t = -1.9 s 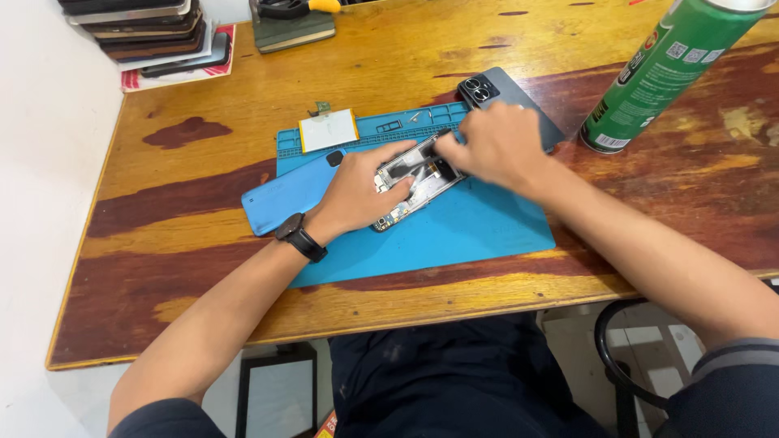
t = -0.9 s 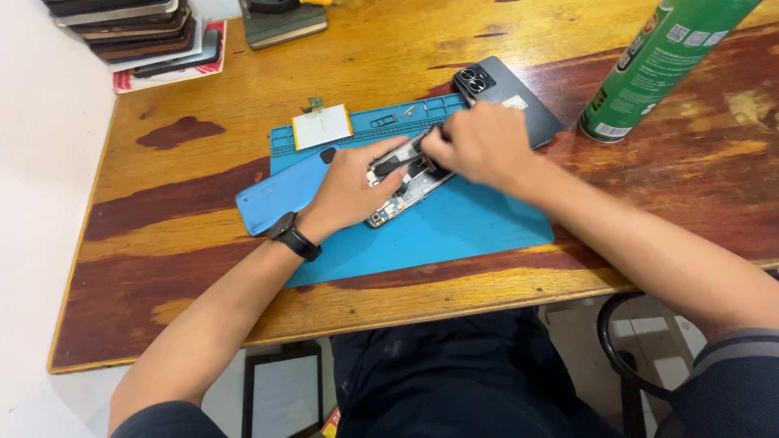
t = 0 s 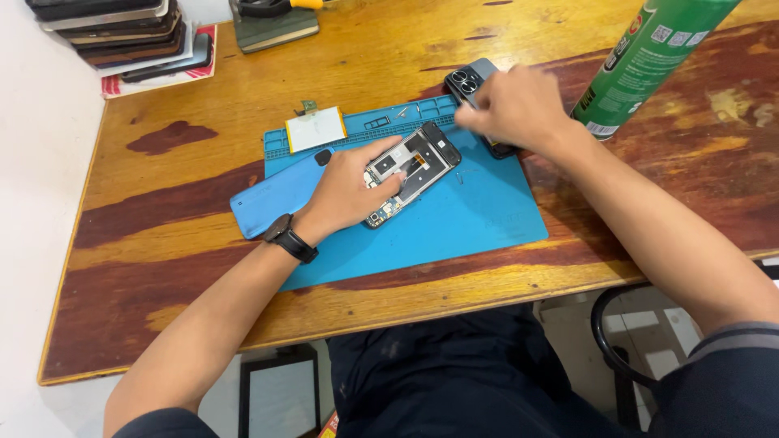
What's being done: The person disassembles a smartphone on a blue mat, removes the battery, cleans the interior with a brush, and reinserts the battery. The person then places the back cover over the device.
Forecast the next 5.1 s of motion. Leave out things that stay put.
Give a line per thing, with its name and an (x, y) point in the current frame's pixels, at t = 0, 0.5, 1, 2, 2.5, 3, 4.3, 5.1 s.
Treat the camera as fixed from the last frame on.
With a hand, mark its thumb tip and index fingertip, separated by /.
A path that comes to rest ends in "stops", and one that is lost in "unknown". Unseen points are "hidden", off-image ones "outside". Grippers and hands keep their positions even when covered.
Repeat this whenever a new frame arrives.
black cleaning brush: (458, 125) (454, 123) (456, 122) (431, 142) (423, 158) (440, 136) (459, 116) (423, 152)
right hand: (465, 111)/(488, 112) (458, 105)/(485, 110) (457, 107)/(490, 109) (434, 124)/(463, 129) (432, 129)/(458, 134) (440, 124)/(464, 130) (460, 97)/(487, 101) (430, 132)/(460, 140)

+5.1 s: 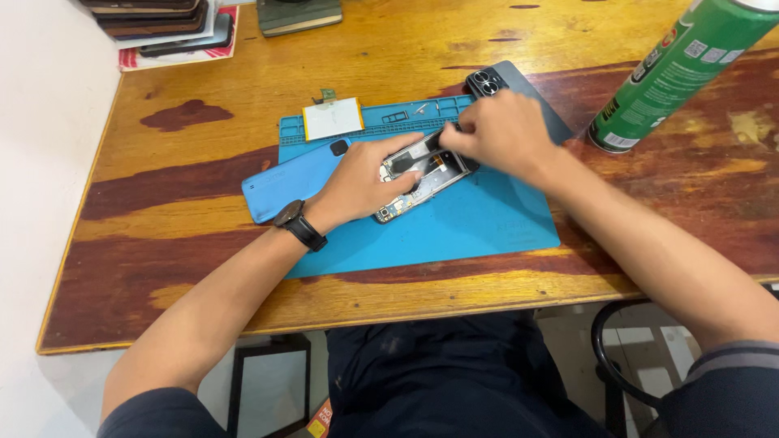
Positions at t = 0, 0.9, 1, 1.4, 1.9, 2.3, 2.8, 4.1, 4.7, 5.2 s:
opened smartphone body: (424, 173) (422, 172) (422, 177) (424, 173) (420, 173) (420, 171) (423, 171) (401, 160) stops
black cleaning brush: (441, 150) (443, 146) (437, 154) (475, 136) (453, 172) (460, 169) (485, 153) (477, 135) (444, 150) (447, 142)
left hand: (419, 177)/(423, 133) (419, 175)/(421, 131) (419, 177)/(425, 134) (419, 177)/(425, 133) (411, 171)/(422, 135) (413, 168)/(422, 133) (412, 171)/(425, 133) (391, 161)/(412, 121) (386, 157)/(403, 121) (386, 158)/(401, 120)
right hand: (449, 129)/(479, 141) (447, 126)/(474, 136) (443, 131)/(470, 142) (482, 121)/(499, 118) (455, 154)/(477, 150) (466, 150)/(487, 147) (493, 132)/(517, 128) (488, 112)/(512, 122) (448, 135)/(471, 140) (454, 127)/(474, 130)

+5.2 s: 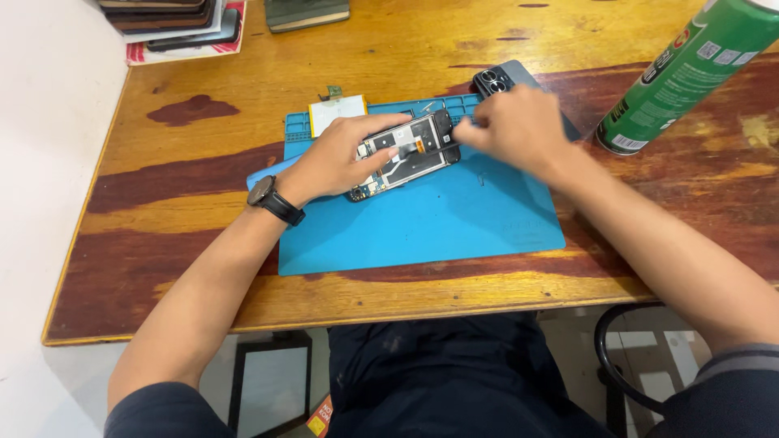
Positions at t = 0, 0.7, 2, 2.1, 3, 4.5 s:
black cleaning brush: (454, 139) (441, 142) (466, 130) (471, 128) (518, 92) (477, 132)
right hand: (462, 124)/(481, 127) (455, 130)/(477, 137) (475, 112)/(494, 118) (477, 109)/(496, 115) (522, 86)/(542, 101) (490, 180)/(486, 170)

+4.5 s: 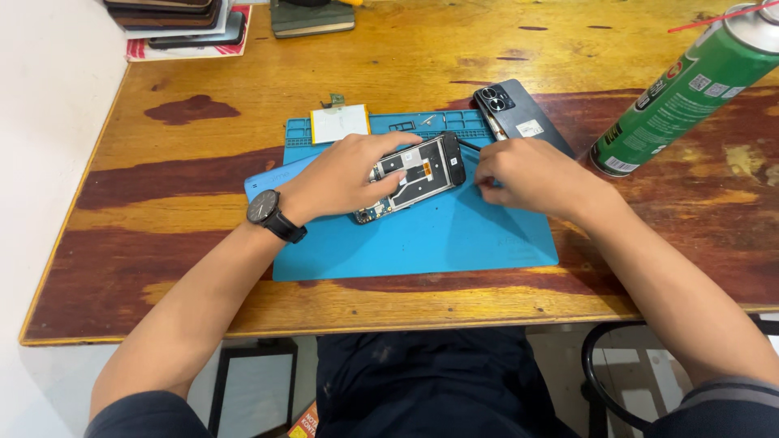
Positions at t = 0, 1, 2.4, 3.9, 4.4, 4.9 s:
left hand: (401, 177)/(419, 139) (409, 186)/(420, 145) (409, 187)/(419, 147) (412, 187)/(419, 144) (414, 186)/(420, 145) (408, 195)/(412, 149)
right hand: (488, 196)/(485, 185) (437, 199)/(430, 192) (431, 207)/(424, 198) (444, 182)/(443, 178) (445, 188)/(443, 182) (447, 193)/(439, 184)

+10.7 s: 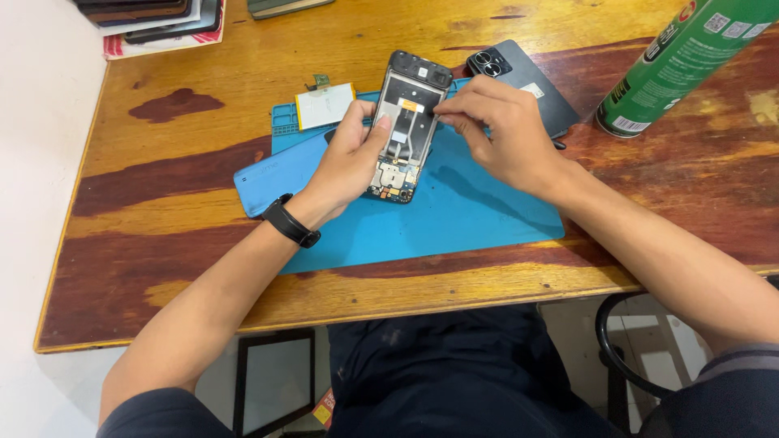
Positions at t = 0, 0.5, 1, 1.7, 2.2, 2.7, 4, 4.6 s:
opened smartphone body: (407, 128) (405, 147) stops
left hand: (389, 120)/(393, 119) (410, 130)/(420, 110) (418, 156)/(426, 123) (417, 156)/(423, 122) (417, 157)/(424, 122) (413, 158)/(417, 122) stops
right hand: (447, 118)/(440, 110) (438, 119)/(433, 112) (435, 122)/(431, 118) (433, 120)/(430, 118) (433, 125)/(430, 118) (436, 138)/(423, 129) stops

